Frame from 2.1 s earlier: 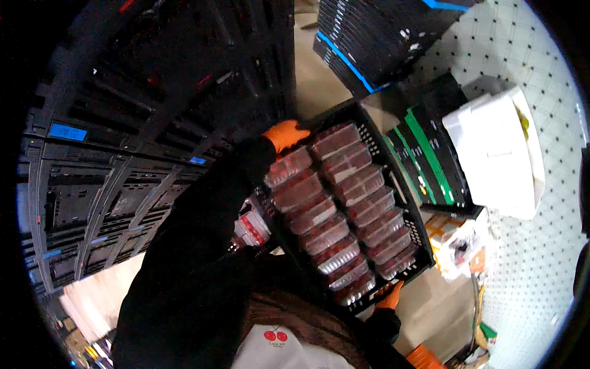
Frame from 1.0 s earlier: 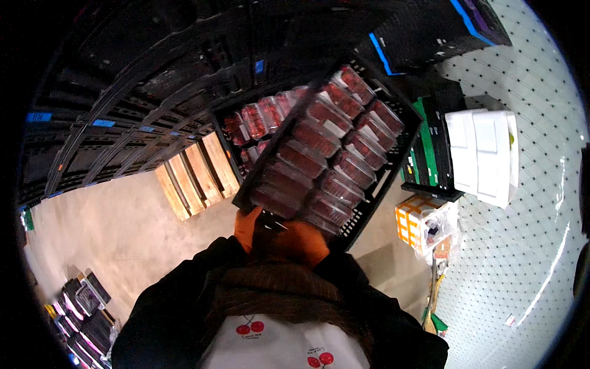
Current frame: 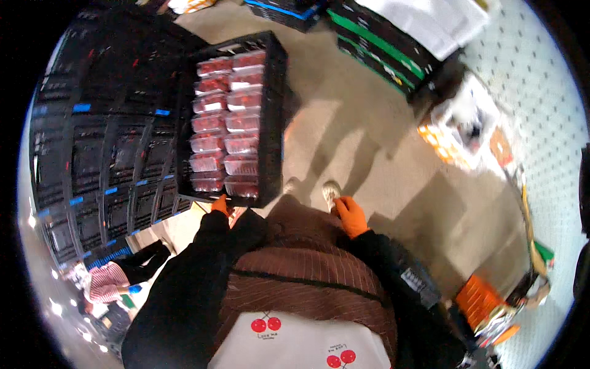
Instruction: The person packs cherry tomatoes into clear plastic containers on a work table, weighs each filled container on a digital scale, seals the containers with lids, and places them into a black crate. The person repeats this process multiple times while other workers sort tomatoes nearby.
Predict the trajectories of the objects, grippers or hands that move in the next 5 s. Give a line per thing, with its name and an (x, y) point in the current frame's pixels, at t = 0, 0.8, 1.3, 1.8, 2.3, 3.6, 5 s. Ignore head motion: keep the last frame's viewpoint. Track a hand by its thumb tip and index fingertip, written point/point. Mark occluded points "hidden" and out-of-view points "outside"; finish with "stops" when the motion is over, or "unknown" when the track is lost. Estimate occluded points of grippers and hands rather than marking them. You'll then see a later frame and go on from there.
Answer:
black crate of packed tomato containers: (230, 122) (250, 126) (261, 134) (261, 123) (241, 114) (220, 146) (226, 107)
left hand: (230, 204)/(227, 201) (230, 202)/(237, 207) (235, 210)/(241, 213) (217, 195)/(224, 197) (186, 174)/(191, 179) (205, 214)/(208, 222) (298, 254)/(305, 250)
right hand: (336, 201)/(334, 203) (222, 66)/(225, 58) (219, 52)/(237, 46) (238, 48)/(252, 47) (243, 45)/(255, 48) (224, 61)/(238, 63) (163, 168)/(161, 162)

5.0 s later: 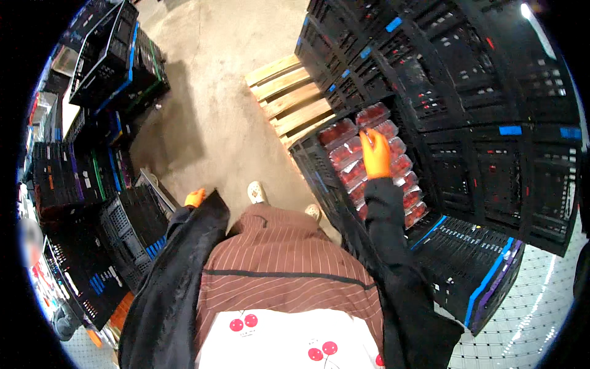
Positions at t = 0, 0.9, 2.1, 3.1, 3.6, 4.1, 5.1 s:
left hand: (204, 187)/(205, 192) (160, 131)/(165, 134) (173, 30)/(172, 38) (142, 8)/(143, 11) (103, 46)/(105, 50) (78, 88)/(81, 88) (41, 145)/(44, 146)
right hand: (366, 138)/(372, 134) (315, 151)/(320, 151) (243, 26)/(245, 32) outside (104, 26)/(106, 26) (71, 71)/(73, 71) (40, 147)/(42, 148)

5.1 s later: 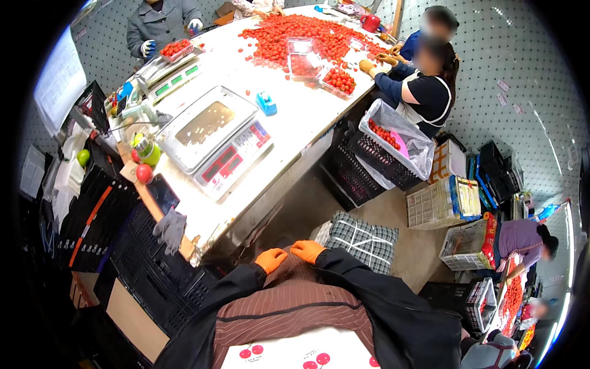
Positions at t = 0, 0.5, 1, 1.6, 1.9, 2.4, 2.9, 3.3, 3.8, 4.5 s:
clear clamshell container, initially empty: (214, 54) (214, 54) (214, 54) (214, 54) (214, 54) (214, 54) (214, 54) (214, 54) (237, 48) (201, 136)
left hand: (286, 256)/(283, 254) (305, 123)/(307, 128) (310, 93)/(303, 91) (333, 85)/(331, 79) (315, 101)/(313, 98) (282, 118)/(277, 117) (231, 132)/(230, 129) (248, 110)/(248, 108) (235, 124)/(232, 119) (169, 193)/(176, 191)
right hand: (292, 249)/(294, 247) (316, 137)/(312, 140) (336, 119)/(331, 123) (331, 115)/(327, 117) (322, 109)/(317, 112) (279, 112)/(275, 117) (259, 91)/(255, 95) (262, 85)/(264, 79) (259, 72)/(258, 70) (256, 108)/(246, 99)

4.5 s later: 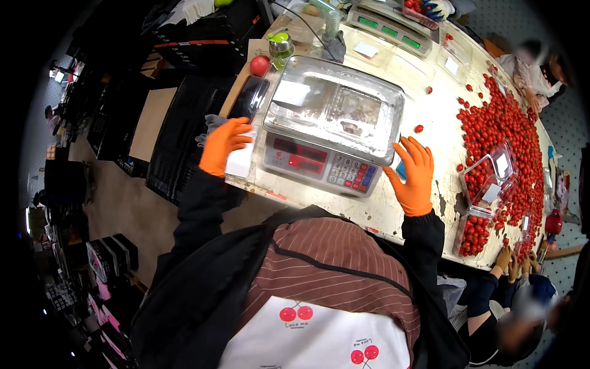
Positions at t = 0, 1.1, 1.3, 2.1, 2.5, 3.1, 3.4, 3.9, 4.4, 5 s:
large clear clamshell of cherry tomatoes: (475, 231) (476, 230) (475, 227) (451, 206) (449, 210) stops
white paper pad: (241, 159) (241, 159) (241, 159) (241, 159) (241, 159) (242, 148) (244, 144) (244, 147) (240, 146) (357, 149)
left hand: (235, 120)/(249, 121) (189, 100)/(200, 94) (191, 106)/(202, 98) (242, 161)/(233, 153) (244, 162)/(239, 158) (240, 158)/(237, 160) (251, 164)/(238, 160) (243, 163)/(239, 161) (232, 146)/(233, 145) (345, 134)/(341, 132)
right hand: (392, 166)/(397, 147) (462, 231)/(468, 232) (463, 224)/(467, 226) (436, 192)/(436, 197) (418, 185)/(422, 181) (410, 185)/(413, 181) (407, 184)/(411, 181) (405, 185)/(408, 181) (366, 187)/(366, 171) (371, 148)/(356, 136)

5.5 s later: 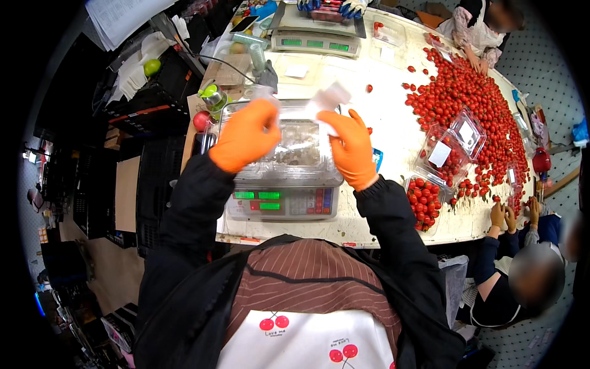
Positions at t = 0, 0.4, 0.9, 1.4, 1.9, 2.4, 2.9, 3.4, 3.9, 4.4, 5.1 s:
large clear clamshell of cherry tomatoes: (423, 199) (423, 199) (423, 199) (423, 199) (419, 200) (439, 181) (297, 176) (243, 154) (248, 145) (247, 145) (242, 147)
white paper pad: (330, 101) (310, 155) (305, 149) (312, 144) (312, 144) (312, 144) (312, 144) (312, 144) (312, 144) (312, 144) hidden
left hand: (273, 129)/(272, 120) (292, 147)/(288, 138) (281, 163)/(291, 140) (282, 152)/(290, 128) (299, 156)/(304, 138) (335, 187)/(343, 169) (244, 161)/(265, 144) (203, 161)/(212, 142) (209, 153)/(212, 133) (211, 152)/(213, 132) (200, 158)/(201, 134)
right hand: (326, 134)/(324, 119) (316, 152)/(317, 137) (313, 153)/(315, 136) (386, 224)/(382, 222) (410, 221)/(409, 221) (426, 217)/(431, 216) (342, 195)/(344, 191) (294, 173)/(290, 166) (291, 169)/(286, 163) (292, 169)/(283, 164) (287, 172)/(278, 166)

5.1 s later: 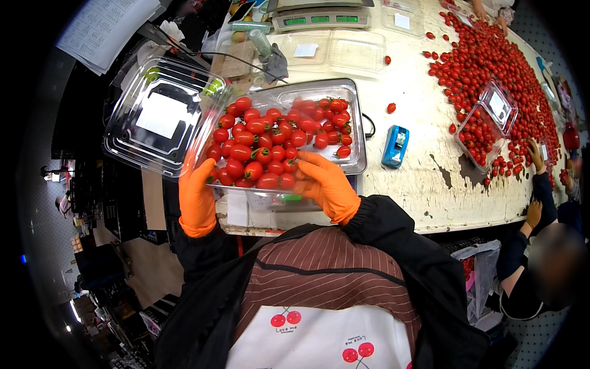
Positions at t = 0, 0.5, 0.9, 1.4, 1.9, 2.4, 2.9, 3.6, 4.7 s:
left hand: (207, 162)/(207, 135) (194, 165)/(198, 135) (188, 170)/(191, 136) (187, 173)/(189, 138) (191, 167)/(193, 140) (194, 170)/(195, 141) (194, 168)/(194, 140) (193, 166)/(194, 137) (188, 165)/(188, 135)
right hand: (304, 163)/(296, 156) (289, 176)/(286, 159) (294, 172)/(281, 156) (287, 177)/(277, 162) (286, 175)/(278, 163) (288, 174)/(280, 169) (287, 174)/(280, 164) (288, 173)/(282, 159) (283, 168)/(272, 159)

